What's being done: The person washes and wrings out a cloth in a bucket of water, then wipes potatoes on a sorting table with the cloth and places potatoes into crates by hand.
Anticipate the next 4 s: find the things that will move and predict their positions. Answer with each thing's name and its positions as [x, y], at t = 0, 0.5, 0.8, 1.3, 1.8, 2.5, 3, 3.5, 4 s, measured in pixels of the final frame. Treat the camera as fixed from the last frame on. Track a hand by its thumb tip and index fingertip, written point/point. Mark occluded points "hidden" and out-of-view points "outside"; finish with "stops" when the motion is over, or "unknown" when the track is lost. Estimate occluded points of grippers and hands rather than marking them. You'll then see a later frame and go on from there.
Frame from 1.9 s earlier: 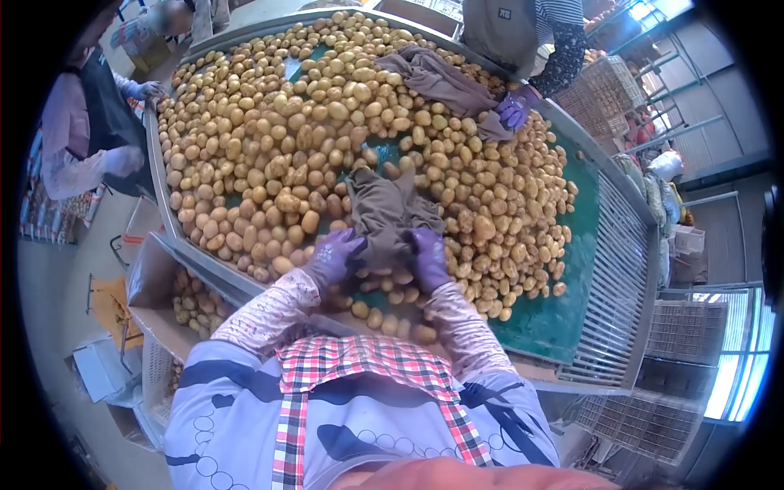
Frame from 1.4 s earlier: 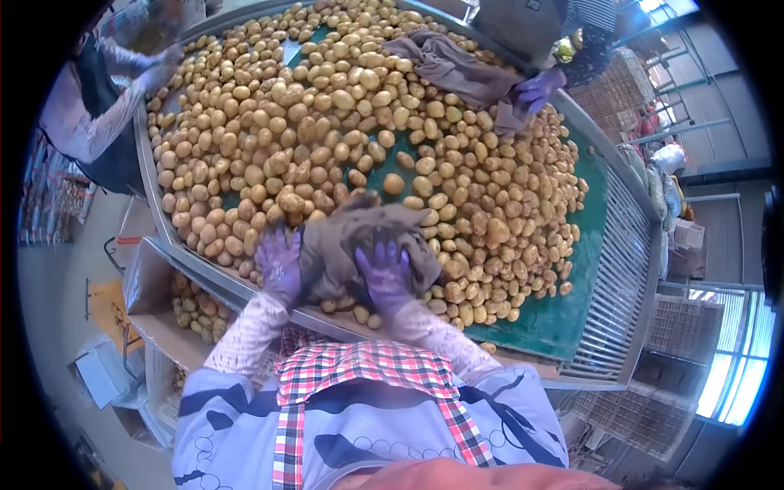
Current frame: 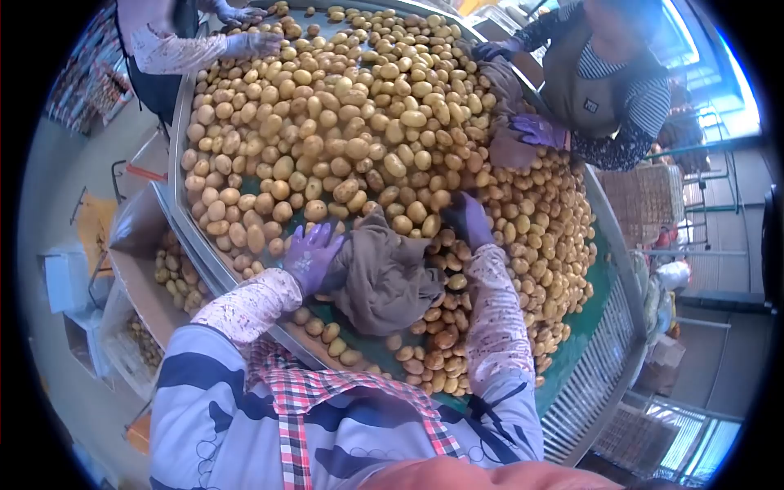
brown-grey cloth: [386, 276] [386, 276] [386, 276] [386, 276] [386, 276] [386, 276] [386, 276] [386, 276] [369, 248]
oval yellow potato: hidden hidden hidden hidden [257, 192] [282, 273] [300, 286] [293, 290] [198, 314]
oval yellow potato: hidden hidden hidden hidden hidden [292, 256] [308, 264] [296, 267] [188, 290]
oval yellow potato: hidden hidden hidden hidden hidden hidden hidden [365, 214] [215, 298]
left hand: [336, 268]/[340, 233] [325, 255]/[337, 235] [324, 255]/[336, 237] [316, 253]/[319, 236] [324, 248]/[325, 231] [304, 269]/[303, 242] [310, 272]/[320, 258] [310, 282]/[320, 263] [205, 308]/[207, 292]
right hand: [444, 204]/[451, 189] [379, 150]/[392, 130] [369, 222]/[372, 196] [261, 179]/[276, 155] [255, 200]/[262, 182] [322, 229]/[323, 207] [363, 128]/[371, 114] [357, 222]/[363, 197] [387, 280]/[396, 268]

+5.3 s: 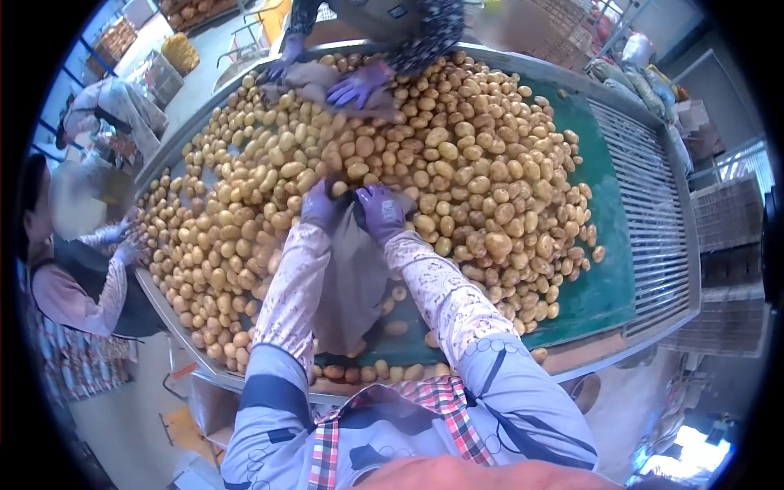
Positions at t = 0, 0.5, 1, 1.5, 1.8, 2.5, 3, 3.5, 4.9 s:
brown-grey cloth: [349, 276] [387, 314] [402, 326] [388, 323] [378, 341] [354, 353] [356, 364] [358, 353] [334, 211]
small round potato: [338, 189] [350, 328] [363, 337] [337, 348] [345, 387] [293, 465] [267, 458] [202, 477] hidden
oval yellow potato: hidden hidden hidden hidden [322, 373] [270, 454] hidden hidden hidden
left hand: [343, 193]/[334, 184] [356, 334]/[349, 314] [373, 338]/[373, 325] [323, 332]/[351, 323] [306, 358]/[334, 348] [253, 448]/[268, 446] [252, 467]/[252, 455] [207, 473]/[203, 459] [324, 233]/[308, 211]
right hand: [361, 205]/[359, 194] [414, 306]/[410, 299] [431, 337]/[430, 329] [383, 342]/[379, 330] [423, 272]/[428, 258] [391, 311]/[406, 286] [397, 317]/[412, 301] [399, 313]/[420, 288] [330, 207]/[332, 179]

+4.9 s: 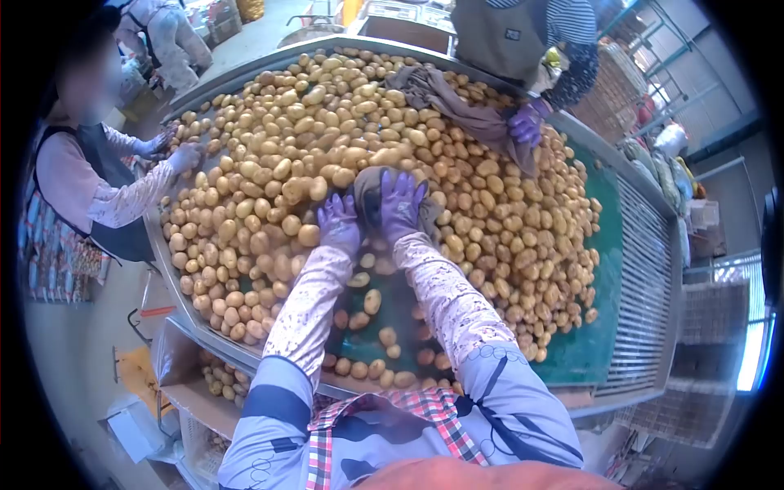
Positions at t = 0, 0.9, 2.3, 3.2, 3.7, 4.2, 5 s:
brown-grey cloth: [386, 202] [374, 365] [430, 221] [455, 406] [446, 330] [426, 336] [430, 322]
left hand: [356, 220]/[346, 194] [304, 335]/[306, 314] [403, 214]/[406, 195] [413, 396]/[420, 372] [398, 337]/[409, 318] [391, 352]/[391, 321] [389, 301]/[384, 276]
right hand: [373, 198]/[384, 172] [402, 347]/[399, 328] [447, 208]/[451, 189] [500, 381]/[506, 377] [458, 300]/[457, 279] [432, 309]/[432, 299] [438, 241]/[438, 234]

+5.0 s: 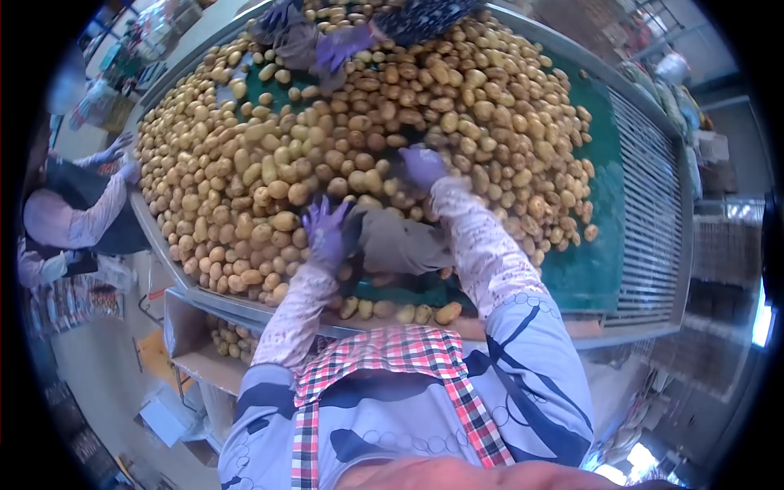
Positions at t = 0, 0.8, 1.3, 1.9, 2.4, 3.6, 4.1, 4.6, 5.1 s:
brown-grey cloth: [398, 243] [402, 274] [425, 175] [400, 263] [402, 265] [389, 283] stops
long yellow potato: hidden hidden hidden hidden hidden hidden [423, 243] [397, 276] [238, 377]
oval yellow potato: hidden hidden hidden hidden hidden [405, 194] [397, 215] [376, 249] [221, 380]
blemished yellow potato: hidden hidden hidden hidden hidden hidden hidden [336, 285] [227, 378]
left hand: [354, 227]/[346, 202] [372, 278]/[370, 252] [391, 196]/[400, 170] [364, 278]/[376, 260] [357, 274]/[364, 256] [329, 253]/[331, 237] [357, 238]/[356, 225] [332, 304]/[332, 265] [250, 382]/[241, 372]
right hand: [398, 159]/[400, 152] [427, 273]/[432, 264] [429, 162]/[430, 139] [408, 240]/[404, 228] [408, 273]/[406, 253] [424, 189]/[425, 185] [408, 222]/[393, 202] [392, 247]/[370, 242] [223, 360]/[226, 365]

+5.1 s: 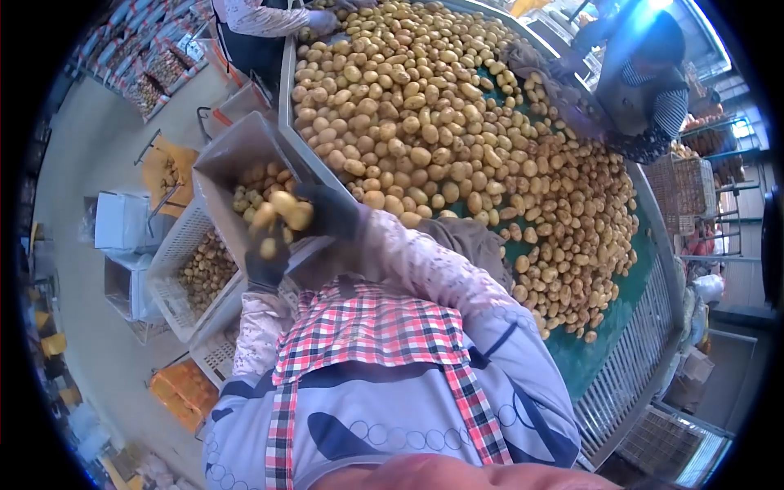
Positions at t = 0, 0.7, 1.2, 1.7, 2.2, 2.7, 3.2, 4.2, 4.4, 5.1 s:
brown-grey cloth: [468, 245] [452, 258] [468, 180] [472, 128] [517, 200] [520, 148] [577, 238] [521, 188] [515, 205] [523, 252]
small yellow potato: hidden hidden [403, 151] [424, 141] [413, 178] [421, 174] [428, 171] [426, 172] [423, 173] hidden
left hand: [282, 238]/[281, 224] [382, 204]/[380, 192] [400, 152]/[400, 132] [424, 150]/[422, 127] [414, 188]/[418, 163] [440, 150]/[435, 128] [437, 182]/[435, 159] [435, 179]/[427, 157] [434, 182]/[424, 158] [427, 196]/[429, 165]
right hand: [306, 189]/[295, 199] [475, 257]/[483, 248] [437, 157]/[442, 138] [451, 104]/[463, 89] [534, 184]/[545, 175] [513, 148]/[513, 145] [610, 257]/[615, 245] [500, 166]/[503, 155] [510, 197]/[507, 193] [517, 234]/[520, 230]

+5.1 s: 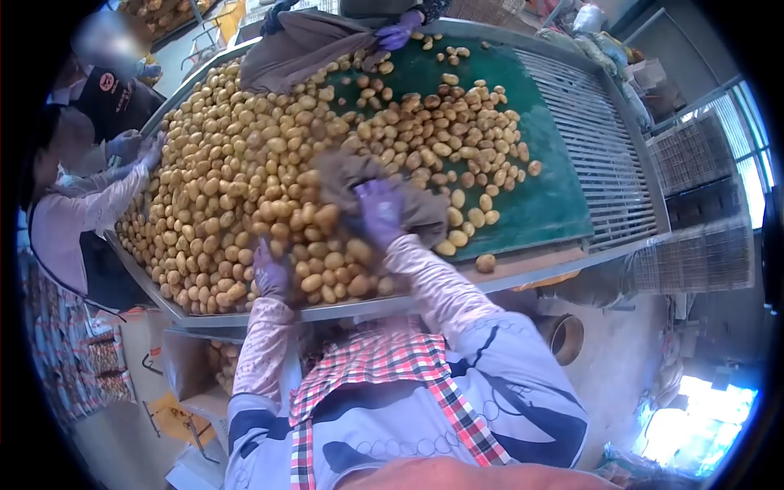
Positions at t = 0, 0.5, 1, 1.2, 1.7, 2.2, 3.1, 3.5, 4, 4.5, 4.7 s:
brown-grey cloth: [386, 200] [482, 189] [510, 163] [467, 173] [461, 172] [461, 177] [341, 183] [339, 193] [344, 203] [349, 198] [349, 197]
small yellow potato: hidden hidden hidden hidden hidden [374, 173] [285, 345] [273, 427] [261, 401] [189, 448] hidden
left hand: [286, 255]/[261, 236] [405, 247]/[403, 230] [423, 271]/[427, 245] [398, 200]/[394, 185] [414, 116]/[408, 105] [386, 174]/[377, 154] [268, 347]/[258, 327] [264, 434]/[260, 428] [253, 412]/[249, 399] [193, 442]/[190, 435] [202, 342]/[205, 338]
right hand: [363, 198]/[363, 191] [516, 172]/[515, 165] [519, 160]/[519, 154] [465, 171]/[466, 166] [458, 153]/[456, 159] [452, 150]/[447, 154] [305, 186]/[317, 178] [302, 197]/[313, 196] [327, 215]/[324, 192] [334, 216]/[345, 185] [338, 216]/[340, 190]

